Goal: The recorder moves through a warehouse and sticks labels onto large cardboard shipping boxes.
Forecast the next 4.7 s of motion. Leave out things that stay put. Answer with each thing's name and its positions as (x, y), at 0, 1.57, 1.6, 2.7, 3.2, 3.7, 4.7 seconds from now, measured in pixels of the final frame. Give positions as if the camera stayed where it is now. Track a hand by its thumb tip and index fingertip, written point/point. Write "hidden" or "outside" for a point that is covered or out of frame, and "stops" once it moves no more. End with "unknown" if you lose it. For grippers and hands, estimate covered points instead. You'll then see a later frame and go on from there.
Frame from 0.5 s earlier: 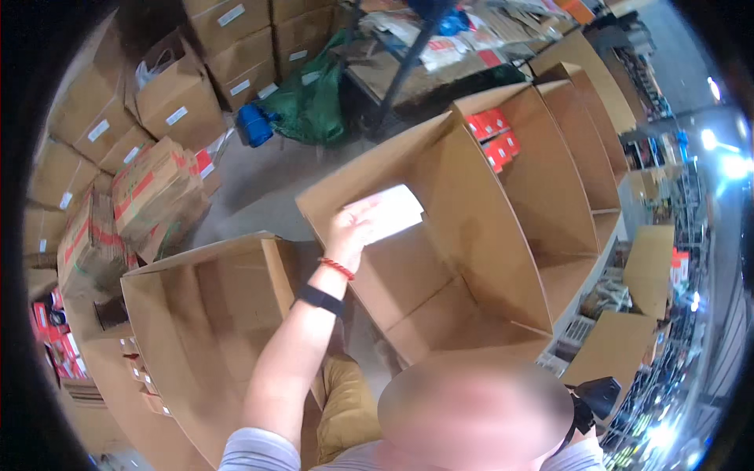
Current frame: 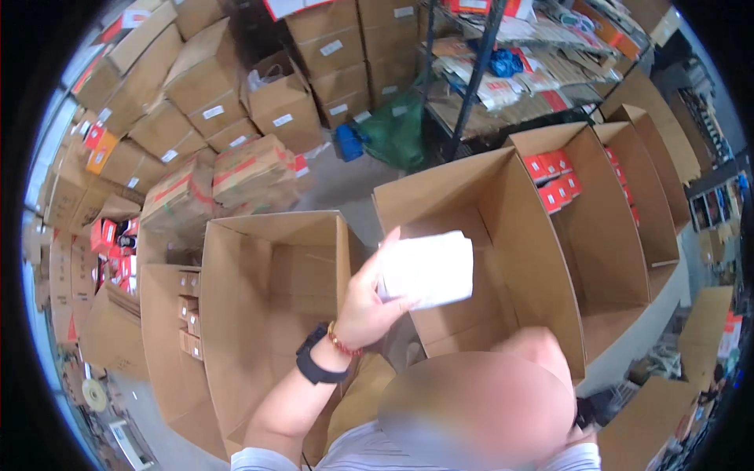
stack of white labels: (426, 270) (251, 230) (255, 225) (265, 237) (267, 213) (213, 313) (352, 431)
large empty cardboard box: (273, 324) (273, 324) (273, 324) (248, 259) (224, 248) (196, 316) (295, 405)
white printed label: hidden hidden hidden (324, 226) (313, 203) hidden hidden
left hand: (413, 299)/(394, 230) (257, 236)/(255, 229) (260, 232)/(258, 227) (251, 234)/(256, 230) (265, 213)/(269, 217) (218, 316)/(198, 304) (350, 422)/(356, 421)
right hand: (469, 389)/(477, 376) (263, 212)/(258, 205) (265, 208)/(260, 202) (328, 218)/(332, 223) (317, 197)/(320, 201) (209, 310)/(203, 309) outside

